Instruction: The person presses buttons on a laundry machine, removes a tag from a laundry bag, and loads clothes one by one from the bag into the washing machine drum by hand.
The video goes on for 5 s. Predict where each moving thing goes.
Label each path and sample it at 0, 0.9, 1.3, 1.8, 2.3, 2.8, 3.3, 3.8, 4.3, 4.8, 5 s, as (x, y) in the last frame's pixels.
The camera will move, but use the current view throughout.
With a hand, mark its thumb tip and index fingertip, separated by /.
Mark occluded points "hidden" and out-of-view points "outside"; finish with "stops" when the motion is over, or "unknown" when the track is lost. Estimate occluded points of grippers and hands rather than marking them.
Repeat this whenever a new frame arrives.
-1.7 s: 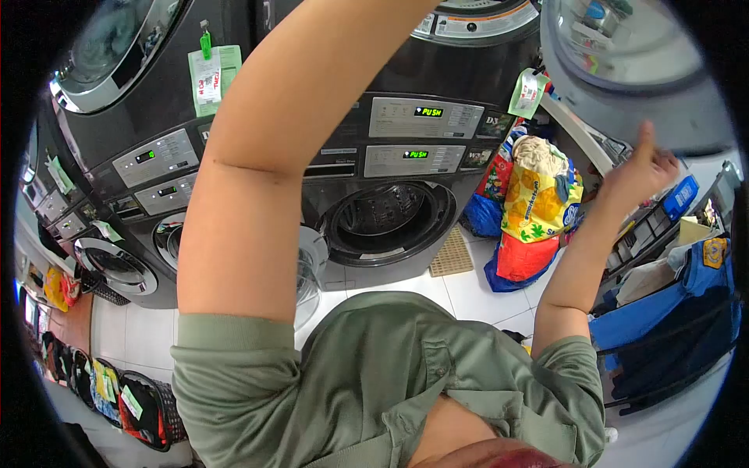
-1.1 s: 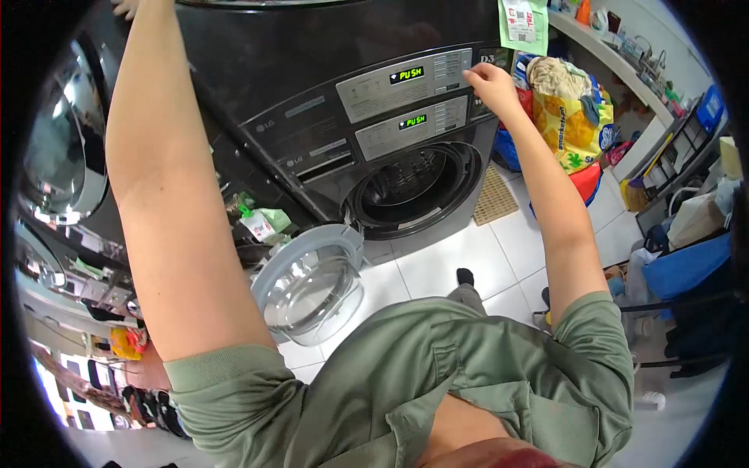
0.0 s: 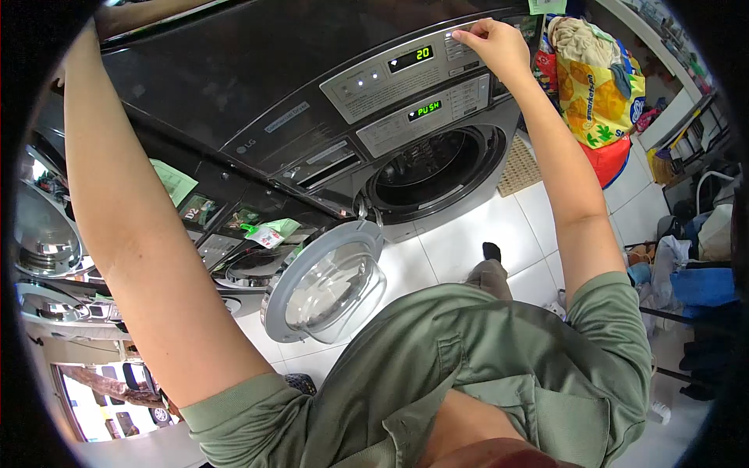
right hand: (457, 37)/(476, 38) (470, 176)/(475, 179) (584, 64)/(584, 54) (593, 17)/outside (577, 159)/(577, 156) (687, 84)/(688, 84) unknown

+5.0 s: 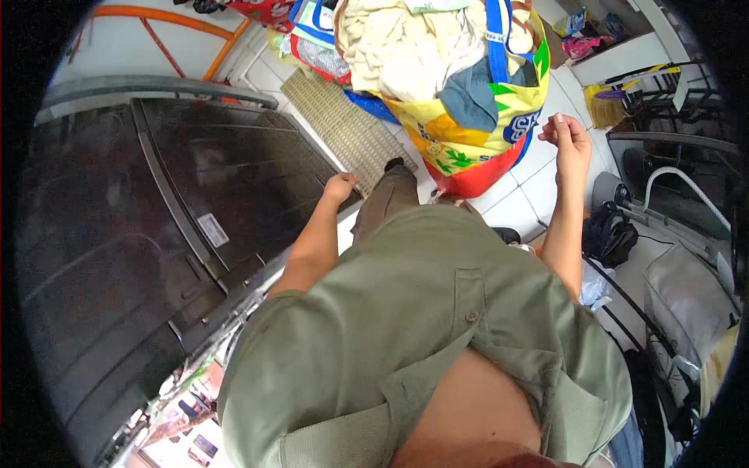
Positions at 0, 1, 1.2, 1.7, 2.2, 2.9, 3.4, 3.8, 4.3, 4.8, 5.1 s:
yellow laundry bag with cream blanket: (451, 70) (442, 62) (444, 65) (443, 63) (441, 57) (441, 47) (445, 62) (443, 64) (444, 66) (444, 62) (451, 61)
left hand: (356, 179)/(350, 179) (319, 67)/(311, 64) (336, 9)/(325, 4) outside outside (439, 59)/(447, 41) (424, 11)/outside outside outside outside/(318, 4) (344, 10)/(347, 18)
right hand: (562, 117)/(553, 119) (532, 61)/(532, 60) (489, 33)/(504, 30) (508, 42)/(481, 45) (494, 36)/(447, 10) (629, 130)/(615, 80) (443, 16)/(438, 6) (443, 15)/(446, 4) (495, 4)/(486, 5) (672, 201)/(658, 168) (662, 210)/(650, 173)

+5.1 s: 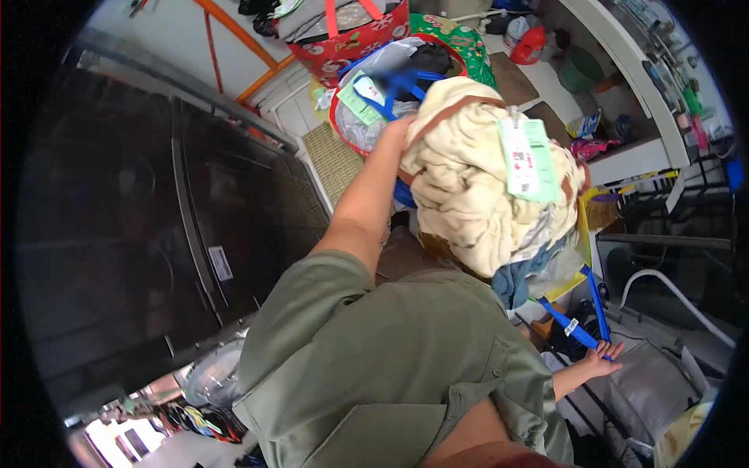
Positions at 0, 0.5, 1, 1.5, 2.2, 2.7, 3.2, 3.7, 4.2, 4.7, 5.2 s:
yellow laundry bag with cream blanket: (494, 187) (478, 194) (481, 182) (428, 191) (177, 288) (282, 236) (312, 211) (307, 215) (308, 198) (294, 154) (294, 154)
red snowflake laundry bag with red handles: (345, 37) (345, 37) (345, 37) (345, 37) (345, 37) (345, 37) (345, 37) (345, 37) (345, 37) (304, 15) (310, 14)
green and white paper receipt: (528, 159) (555, 168) (565, 163) (529, 141) (304, 225) (322, 209) (343, 210) stops
left hand: (420, 117)/(419, 125) (440, 137)/(428, 127) (453, 132)/(445, 107) (339, 86)/(340, 87) (144, 395)/(146, 383) (249, 309)/(251, 315) (287, 254)/(288, 258) (291, 258)/(280, 244) (284, 230)/(283, 227) (293, 141)/(290, 138) (292, 169)/(291, 171)
right hand: (623, 365)/(624, 338) (633, 347)/(624, 323) (623, 351)/(617, 332) (648, 328)/(629, 314) (307, 246)/(336, 246) (309, 233)/(325, 220) (300, 250)/(304, 244) (438, 273)/(439, 275) (362, 131)/(362, 133) outside outside

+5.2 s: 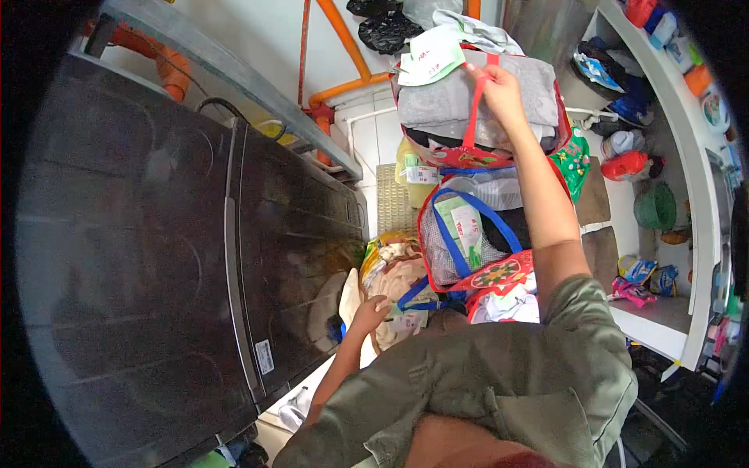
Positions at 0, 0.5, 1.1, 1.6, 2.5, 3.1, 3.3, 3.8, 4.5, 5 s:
red snowflake laundry bag with red handles: (480, 105) (483, 139) (478, 136) (478, 151) (489, 146) (410, 227) (393, 277) (376, 397) (345, 442) (307, 439)
green and white paper tag: (431, 56) (433, 120) (441, 105) (429, 113) (440, 135) (269, 337) (279, 362) (281, 440) (308, 462) (284, 456)
small metal clip: hidden (394, 131) (402, 117) (390, 112) (397, 148) (249, 368) (272, 391) (279, 444) (295, 465) (281, 463)
gray towel: (477, 99) (486, 139) (480, 136) (476, 151) (493, 147) (428, 212) (407, 260) (384, 397) (342, 446) (307, 443)
left hand: (390, 307)/(384, 298) (390, 258)/(392, 256) (402, 244)/(404, 243) (419, 223)/(413, 218) (392, 159)/(397, 144) (290, 330)/(297, 304) (296, 373)/(303, 354) (299, 441)/(300, 422) outside/(287, 455) (274, 467)/(274, 461)
right hand: (468, 67)/(476, 81) (485, 142)/(504, 156) (508, 130)/(514, 130) (502, 231)/(512, 225) (502, 155)/(514, 171) (408, 432)/(457, 385) (356, 430)/(396, 396) outside outside outside

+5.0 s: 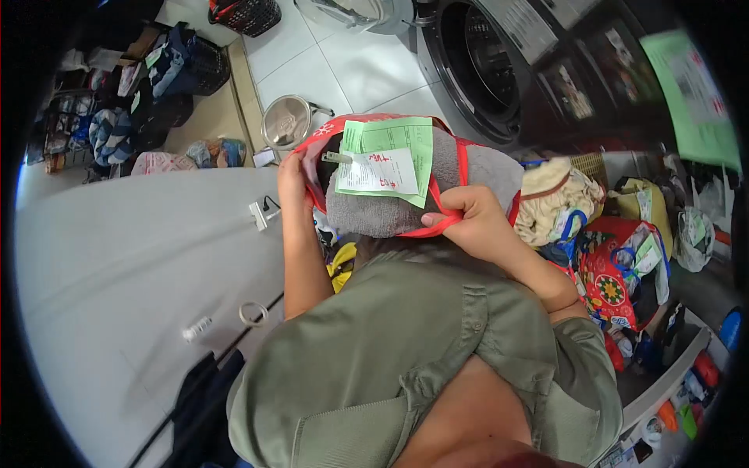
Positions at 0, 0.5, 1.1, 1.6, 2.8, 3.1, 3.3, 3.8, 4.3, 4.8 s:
red snowflake laundry bag with red handles: (410, 178) (411, 124) (438, 144) stops
green and white paper tag: (384, 160) (413, 86) (448, 107) (448, 107) (457, 113) (460, 120) (470, 121) (449, 114) (452, 114) (438, 117)
small metal clip: (337, 158) (398, 71) hidden hidden hidden hidden hidden hidden hidden (444, 97)
gray towel: (427, 187) (403, 116) (439, 145) stops
left hand: (302, 149)/(311, 141) (277, 127)/(275, 125) (354, 126)/(356, 126) (354, 55)/(355, 62) (446, 131)/(459, 134) (434, 131)/(452, 131) (443, 126)/(466, 123) (432, 109)/(435, 109) (431, 90)/(435, 94) (432, 97)/(433, 97)
right hand: (429, 222)/(464, 219) (414, 122)/(421, 119) (411, 196)/(411, 187) (318, 132)/(330, 132) (338, 165)/(339, 163) (364, 187)/(366, 189) (364, 163)/(366, 169) (444, 123)/(449, 124) (419, 83)/(423, 80) (432, 92)/(437, 89)

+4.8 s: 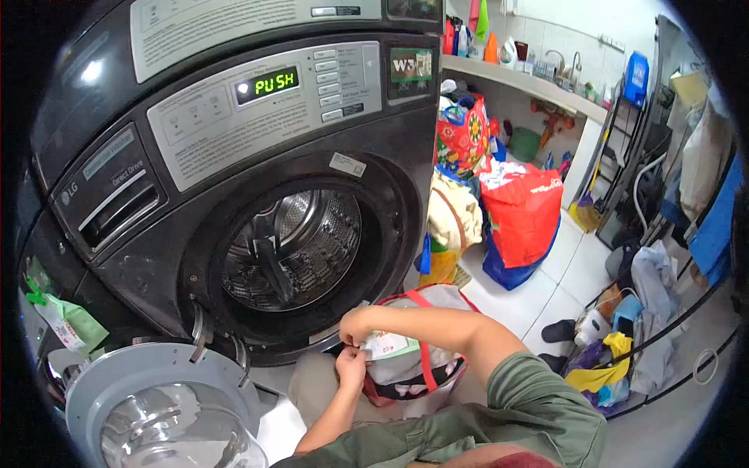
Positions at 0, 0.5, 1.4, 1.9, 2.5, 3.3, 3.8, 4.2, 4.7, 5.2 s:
green and white paper tag: (389, 345) (357, 306) (402, 231) (424, 196) (448, 125) hidden hidden hidden hidden hidden
small metal clip: (355, 346) (366, 249) (412, 202) (433, 149) (443, 78) hidden hidden hidden hidden hidden
gray towel: (415, 345) (415, 345) (415, 345) (415, 345) (415, 345) (415, 345) (401, 325) (345, 254) (336, 289) (336, 289)
dark green garment: hidden hidden hidden hidden hidden hidden hidden (411, 348) (415, 331) (368, 284)
left hand: (366, 350)/(364, 350) (337, 287)/(334, 282) (416, 229)/(405, 211) (406, 255)/(405, 246) (319, 295)/(317, 295) unknown
right hand: (360, 347)/(352, 343) (374, 243)/(375, 241) (414, 187)/(410, 186) (437, 136)/(434, 146) (443, 80)/(450, 79) unknown

